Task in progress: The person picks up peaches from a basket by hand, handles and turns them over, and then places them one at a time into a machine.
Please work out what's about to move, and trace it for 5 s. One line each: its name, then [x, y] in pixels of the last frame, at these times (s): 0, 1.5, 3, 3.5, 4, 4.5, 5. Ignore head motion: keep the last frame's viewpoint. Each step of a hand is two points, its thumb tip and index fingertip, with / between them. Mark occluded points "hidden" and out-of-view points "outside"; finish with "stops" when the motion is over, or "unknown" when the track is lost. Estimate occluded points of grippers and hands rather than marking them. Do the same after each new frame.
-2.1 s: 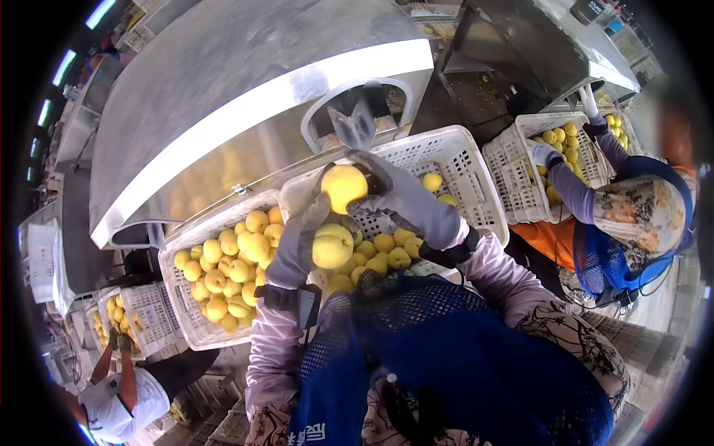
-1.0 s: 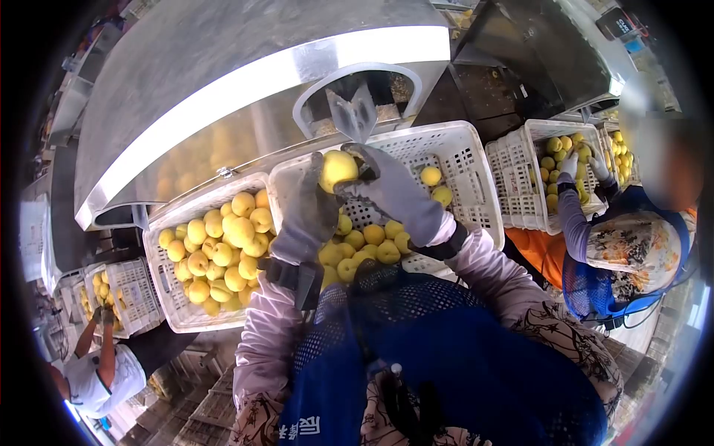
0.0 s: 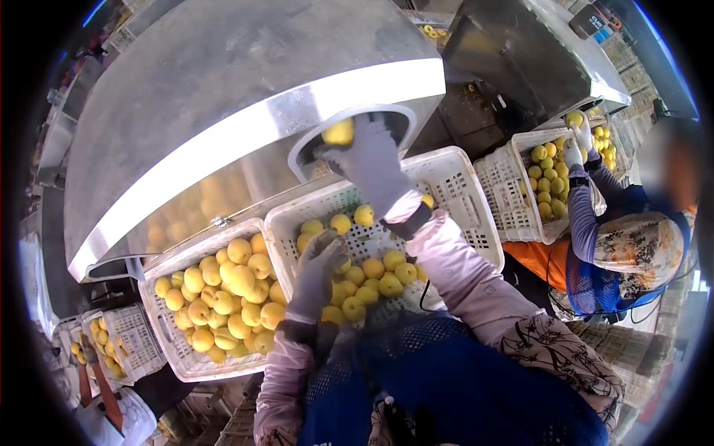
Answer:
yellow peach: hidden [351, 253] [326, 241] [360, 184] [354, 165] hidden hidden
yellow peach: hidden hidden hidden hidden hidden [417, 217] [400, 207]
left hand: [331, 239]/[332, 228] [337, 217]/[333, 196] [302, 210]/[317, 202] [341, 199]/[328, 175] [340, 188]/[332, 168] [352, 255]/[348, 229] [349, 229]/[340, 212]
right hand: [330, 149]/[359, 110] [363, 204]/[381, 152] [345, 199]/[364, 137] [352, 205]/[357, 155] [347, 181]/[368, 141] [408, 227]/[421, 198] [403, 200]/[393, 205]

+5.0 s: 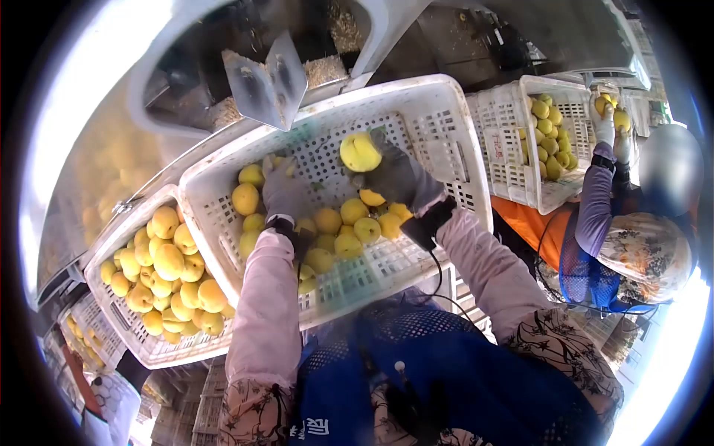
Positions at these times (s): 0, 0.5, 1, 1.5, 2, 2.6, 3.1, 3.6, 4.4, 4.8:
yellow peach: [360, 152] [346, 152] [273, 106] [251, 88] [263, 55] [274, 118] [266, 92] [260, 103] [272, 153] [258, 138]
yellow peach: [281, 167] [284, 189] [201, 183] [235, 174] [247, 157] [236, 174] [233, 154] [220, 168] [232, 186] [251, 199]
yellow peach: hidden [285, 247] [213, 260] [240, 254] [250, 234] [242, 244] [240, 226] [229, 238] [237, 256] [251, 270]
left hand: [297, 174]/[286, 152] [281, 206]/[273, 163] [197, 208]/[199, 156] [235, 209]/[220, 161] [241, 147]/[250, 120] [227, 175]/[238, 145] [227, 157]/[233, 128] [205, 172]/[220, 141] [203, 194]/[231, 168] [241, 215]/[248, 173]
right hand: [364, 143]/[351, 147] [361, 165]/[348, 115] [240, 149]/[293, 67] [252, 174]/[270, 60] [262, 133]/[284, 57] [276, 149]/[276, 71] [285, 117]/[278, 47] [271, 124]/[281, 60] [288, 198]/[291, 103] [236, 187]/[272, 77]

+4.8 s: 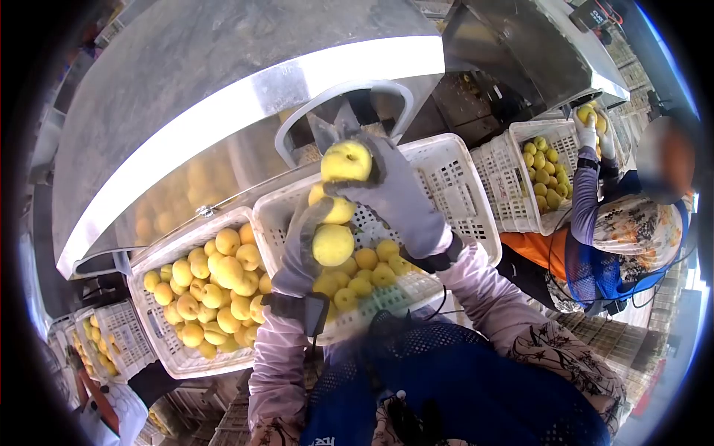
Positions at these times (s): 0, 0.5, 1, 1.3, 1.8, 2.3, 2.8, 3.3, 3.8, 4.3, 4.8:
yellow peach: [346, 163] [334, 105] hidden hidden hidden hidden hidden hidden hidden hidden hidden
yellow peach: [332, 204] [321, 231] [337, 204] [352, 207] [345, 175] [333, 116] hidden hidden hidden hidden hidden
yellow peach: [332, 244] [323, 272] [327, 264] [340, 267] [336, 241] [319, 265] [332, 204] [349, 177] [332, 98] hidden hidden
yellow peach: [396, 221] [396, 221] [396, 221] [396, 221] [396, 221] [396, 221] [396, 221] [396, 221] [396, 221] [392, 218] [416, 193]
left hand: [326, 212]/[329, 190] [332, 257]/[319, 228] [315, 222]/[328, 201] [319, 222]/[344, 204] [339, 227]/[339, 195] [325, 254]/[309, 213] [334, 218]/[315, 199] [334, 167]/[342, 191] [341, 241]/[336, 223] [409, 275]/[406, 253] [342, 213]/[336, 197]
right hand: [333, 187]/[352, 130] [308, 116]/[350, 92] [342, 236]/[346, 174] [355, 227]/[360, 164] [339, 207]/[353, 141] [324, 140]/[340, 103] [342, 226]/[338, 172] [348, 203]/[357, 150] [343, 149]/[366, 109] [389, 224]/[392, 208] [433, 179]/[407, 187]

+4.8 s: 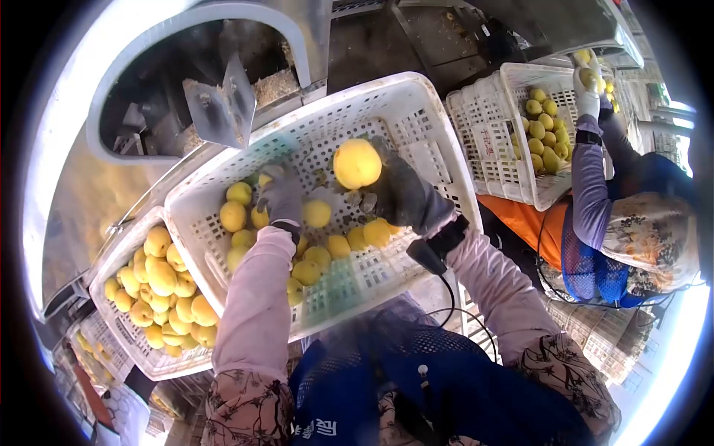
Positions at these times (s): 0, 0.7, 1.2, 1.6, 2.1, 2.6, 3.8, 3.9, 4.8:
yellow peach: [357, 163] [340, 198] [243, 223] [203, 116] hidden hidden hidden hidden hidden
yellow peach: [268, 178] [275, 196] [203, 240] [201, 284] [208, 177] [208, 135] hidden hidden hidden
yellow peach: hidden [265, 236] [220, 296] [218, 334] [222, 247] [232, 227] [212, 155] [216, 126] hidden
left hand: [284, 182]/[275, 163] [274, 212]/[279, 191] [174, 254]/[182, 206] [182, 303]/[195, 260] [189, 207]/[215, 169] [224, 177]/[211, 119] [122, 201]/[202, 170] [171, 185]/[220, 187] [266, 201]/[253, 179]
right hand: [379, 144]/[343, 156] [337, 229]/[332, 155] [250, 265]/[243, 161] [189, 151]/[227, 76] [209, 225]/[214, 123] [191, 176]/[224, 107] [197, 210]/[219, 112] [196, 162]/[234, 86] [347, 221]/[353, 200]

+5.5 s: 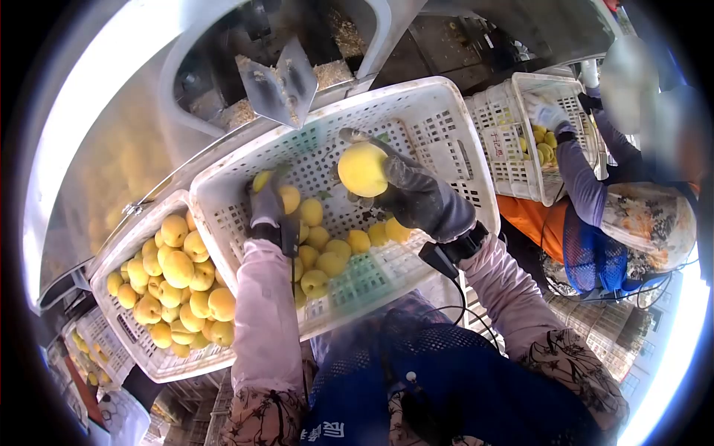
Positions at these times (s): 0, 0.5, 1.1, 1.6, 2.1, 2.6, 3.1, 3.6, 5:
yellow peach: [364, 169] [338, 184] [276, 83] hidden hidden hidden hidden hidden hidden
yellow peach: [263, 181] [263, 179] [212, 282] [240, 257] [286, 92] hidden hidden hidden hidden
yellow peach: [287, 198] [289, 244] [254, 331] [264, 321] [261, 280] [223, 257] [273, 208] [265, 53] hidden
left hand: [286, 174]/[275, 180] [267, 201]/[279, 169] [195, 302]/[227, 261] [261, 282]/[251, 224] [262, 241]/[227, 167] [236, 261]/[202, 221] [224, 187]/[258, 187] [267, 252]/[265, 228] [305, 225]/[295, 160]
right hand: [386, 161]/[357, 154] [343, 219]/[340, 138] [251, 114]/[296, 59] [261, 292]/[235, 201] [261, 122]/[301, 55] [221, 209]/[246, 106] [275, 266]/[275, 158] [248, 78]/[284, 19] [346, 221]/[341, 153]

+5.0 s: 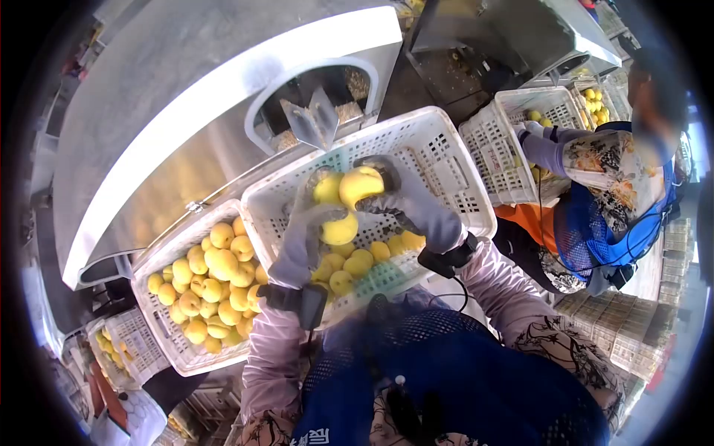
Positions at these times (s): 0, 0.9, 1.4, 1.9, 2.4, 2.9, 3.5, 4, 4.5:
yellow peach: [329, 190] [287, 202] [326, 128] hidden hidden hidden hidden hidden hidden
yellow peach: [339, 227] [289, 243] [313, 198] [294, 218] [325, 170] [314, 132] [301, 90] hidden hidden
left hand: [333, 211]/[326, 170] [292, 230]/[286, 205] [304, 165]/[307, 144] [295, 206]/[287, 179] [295, 151]/[310, 159] [293, 155]/[292, 136] [335, 234]/[320, 214] [369, 252]/[370, 236] [373, 243]/[371, 239]
right hand: [361, 204]/[356, 164] [293, 155]/[312, 104] [321, 151]/[336, 103] [294, 129]/[317, 81] [323, 189]/[322, 135] [308, 151]/[323, 105] [287, 121]/[307, 80] [406, 253]/[396, 230] [395, 251]/[396, 241]

